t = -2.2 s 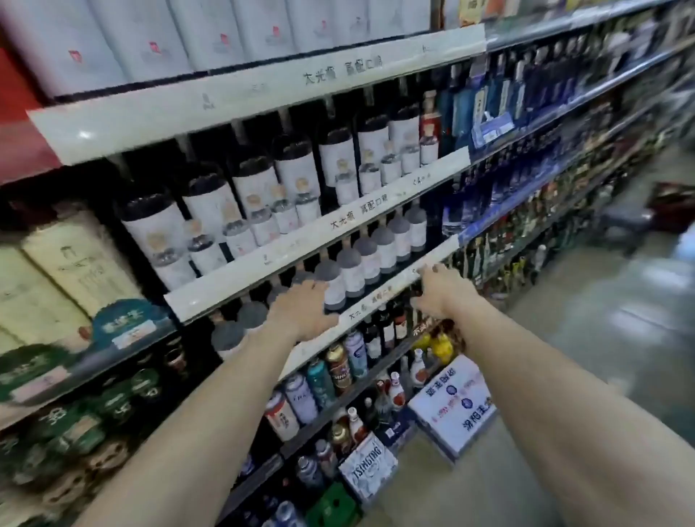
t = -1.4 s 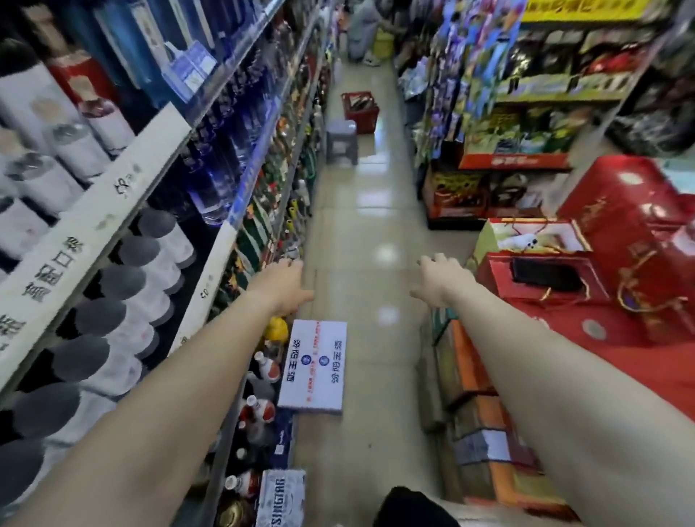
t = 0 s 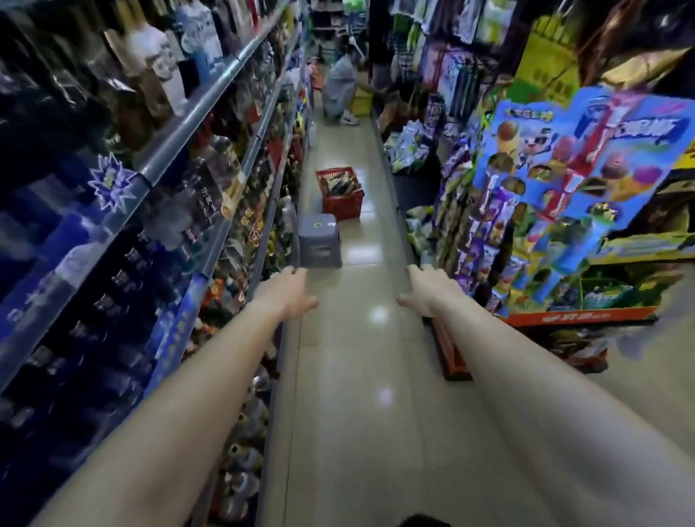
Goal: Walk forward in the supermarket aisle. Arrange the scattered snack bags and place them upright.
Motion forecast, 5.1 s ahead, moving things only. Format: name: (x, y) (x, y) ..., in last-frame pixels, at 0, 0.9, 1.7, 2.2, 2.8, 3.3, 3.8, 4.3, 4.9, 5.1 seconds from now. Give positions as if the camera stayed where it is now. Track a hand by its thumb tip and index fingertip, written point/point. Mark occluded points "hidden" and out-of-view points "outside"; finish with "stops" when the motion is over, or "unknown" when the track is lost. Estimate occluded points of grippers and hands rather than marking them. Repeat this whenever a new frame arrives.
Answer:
left hand: (318, 296)/(305, 269) (333, 152)/(328, 147) (394, 122)/(396, 121) (418, 127)/(424, 131) (416, 161)/(426, 163) (421, 218)/(432, 218) (416, 217)/(428, 216) (441, 243)/(454, 242) (461, 268)/(474, 267) (471, 264)/(477, 263)
right hand: (398, 299)/(410, 272) (372, 154)/(380, 148) (415, 132)/(428, 134) (432, 139)/(446, 144) (420, 169)/(433, 176) (421, 231)/(432, 237) (408, 231)/(419, 236) (433, 260)/(445, 266) (445, 273)/(454, 279) (445, 274)/(454, 280)

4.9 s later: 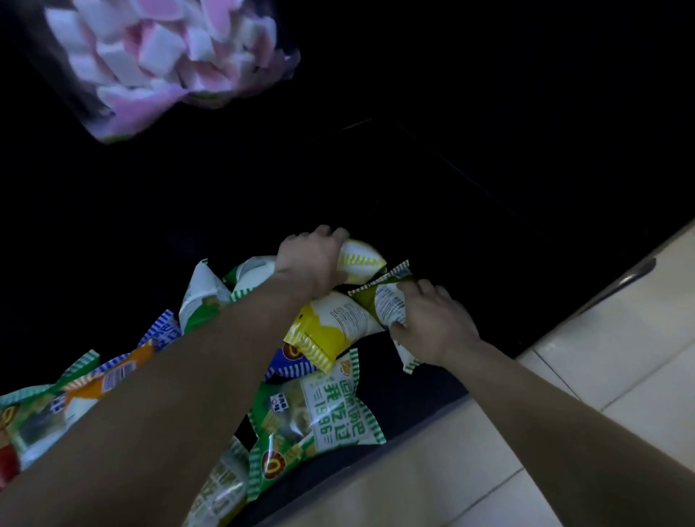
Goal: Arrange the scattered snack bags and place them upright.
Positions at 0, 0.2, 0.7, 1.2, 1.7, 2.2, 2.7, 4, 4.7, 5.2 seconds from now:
pale yellow and white snack bag: (358, 262) (354, 241) (345, 223) (349, 228) (359, 229) (366, 228) (362, 216) stops
olive and white snack bag: (389, 303) (389, 303) (389, 303) (389, 303) (389, 303) (401, 309) (415, 350) (402, 294) (391, 257) (386, 254)
left hand: (349, 272)/(342, 230) (342, 231)/(329, 216) (309, 199)/(306, 207) (325, 201)/(323, 209) (345, 221)/(334, 205) (345, 248)/(335, 213) (392, 378)/(397, 328) (397, 300)/(372, 264) (395, 258)/(363, 240) (361, 272)/(336, 226)
right hand: (390, 319)/(402, 283) (396, 317)/(408, 281) (379, 305)/(396, 265) (368, 297)/(383, 255) (388, 324)/(410, 279) (392, 365)/(429, 295) (415, 416)/(445, 333) (482, 295)/(482, 280) (437, 358)/(440, 333) (401, 356)/(407, 327)

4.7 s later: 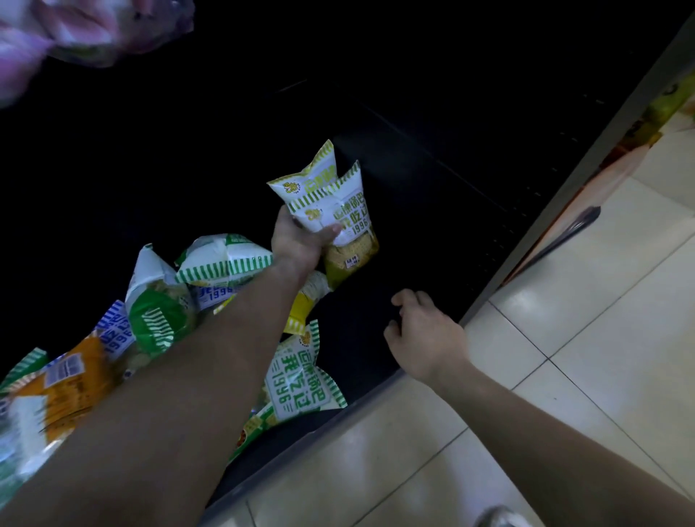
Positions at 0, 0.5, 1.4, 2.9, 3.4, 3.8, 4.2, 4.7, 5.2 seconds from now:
bright yellow snack bag: (305, 300) (305, 300) (252, 305) (326, 284) (368, 263) (374, 268) (367, 267) (366, 267) (367, 253)
left hand: (343, 226)/(312, 211) (307, 242)/(279, 198) (172, 326)/(150, 286) (330, 301)/(293, 252) (379, 272)/(335, 240) (376, 280)/(328, 244) (368, 280)/(310, 223) (345, 290)/(303, 232) (212, 299)/(181, 231)
right hand: (390, 320)/(393, 296) (353, 321)/(359, 293) (261, 324)/(266, 307) (378, 224)/(383, 206) (427, 337)/(424, 313) (407, 338)/(406, 303) (374, 356)/(369, 291) (381, 356)/(373, 293) (305, 326)/(300, 280)

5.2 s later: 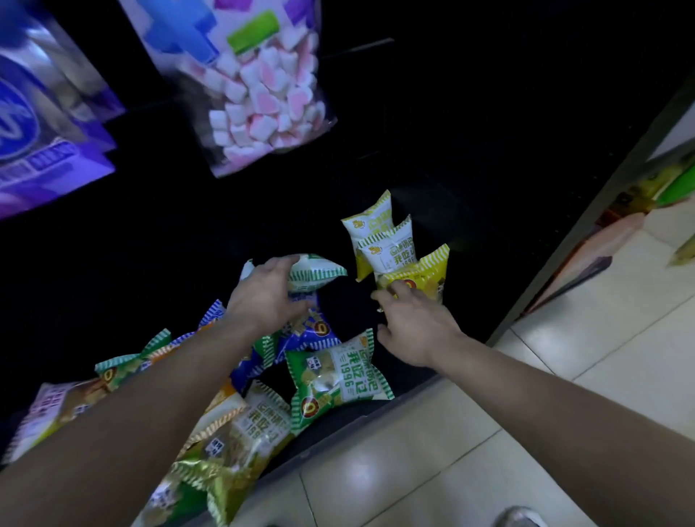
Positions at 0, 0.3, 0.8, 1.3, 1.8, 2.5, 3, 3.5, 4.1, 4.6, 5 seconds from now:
green and white snack bag: (312, 273) (313, 272) (302, 245) (329, 285) (405, 329) (452, 323) (444, 325) (447, 324) (452, 329) (434, 335) (434, 335)
left hand: (310, 300)/(294, 250) (298, 294)/(301, 247) (294, 258)/(282, 226) (305, 293)/(302, 268) (405, 325)/(380, 299) (450, 324)/(426, 294) (437, 326)/(412, 295) (441, 317)/(423, 297) (438, 324)/(412, 297) (368, 334)/(342, 280) (263, 399)/(240, 338)
right hand: (380, 324)/(375, 291) (360, 324)/(359, 296) (360, 322)/(360, 295) (349, 313)/(366, 264) (458, 354)/(464, 324) (464, 381)/(466, 351) (457, 380)/(449, 343) (453, 389)/(448, 342) (465, 387)/(460, 350) (431, 362)/(430, 336) (354, 378)/(354, 344)

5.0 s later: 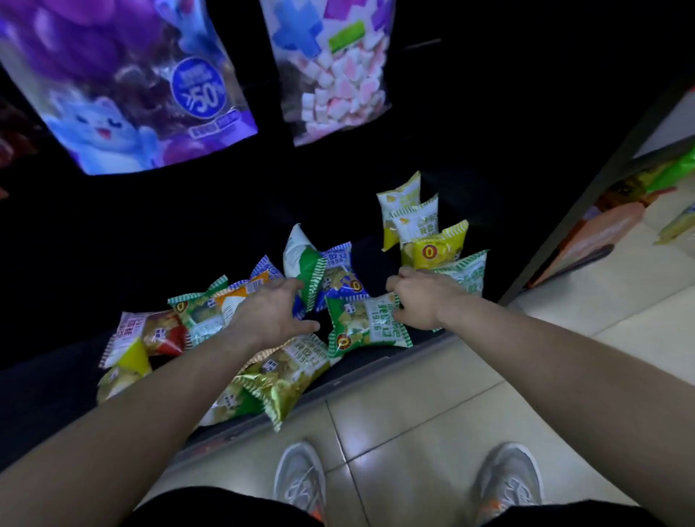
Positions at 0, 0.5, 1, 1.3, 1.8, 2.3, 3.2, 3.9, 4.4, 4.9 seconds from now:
green and white snack bag: (367, 323) (355, 323) (349, 292) (355, 278) (366, 245) (365, 224) (361, 224) (361, 228) (358, 233) (358, 233)
left hand: (320, 321)/(301, 277) (310, 324)/(298, 287) (342, 299)/(325, 274) (355, 281)/(340, 259) (364, 242)/(348, 215) (361, 224)/(350, 201) (357, 224)/(344, 205) (349, 233)/(330, 207) (317, 280)/(306, 247) (313, 279)/(301, 246)
right hand: (391, 311)/(390, 288) (368, 350)/(351, 294) (341, 319)/(371, 260) (341, 300)/(381, 246) (424, 265)/(436, 238) (424, 245)/(433, 226) (415, 247)/(423, 228) (411, 255)/(418, 234) (375, 285)/(377, 260) (351, 295)/(362, 295)

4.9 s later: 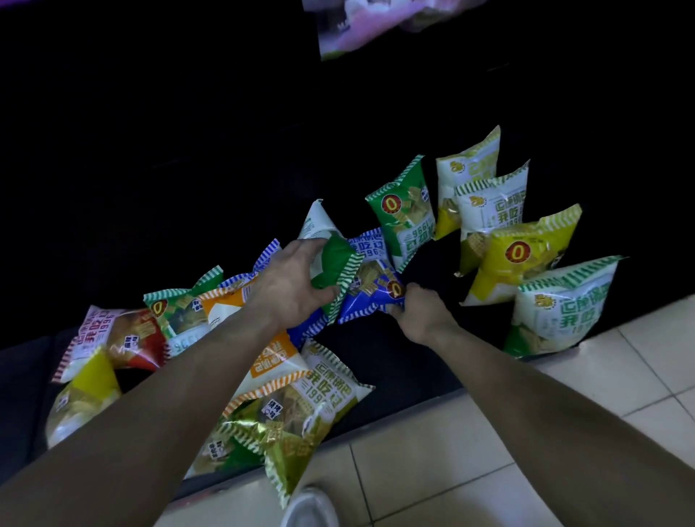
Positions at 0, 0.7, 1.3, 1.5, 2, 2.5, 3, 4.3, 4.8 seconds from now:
green and white snack bag: (403, 213) (403, 213) (403, 213) (403, 213) (403, 213) (403, 213) (403, 213) (403, 213) (412, 198)
blue and white snack bag: (370, 280) (434, 324) (469, 336) (460, 325) (433, 316) (476, 328) (438, 268) (426, 264) (422, 263)
left hand: (337, 284)/(321, 233) (334, 301)/(317, 242) (422, 335)/(376, 244) (407, 314)/(394, 262) (413, 281)/(398, 264) (462, 351)/(442, 271) (442, 268)/(402, 224) (382, 225)/(359, 211) (396, 215)/(382, 185)
right hand: (389, 305)/(403, 305) (462, 305)/(443, 286) (541, 328)/(546, 323) (541, 313)/(540, 300) (473, 346)/(483, 297) (486, 366)/(484, 299) (547, 260)/(552, 218) (441, 263)/(412, 201) (432, 265)/(420, 217)

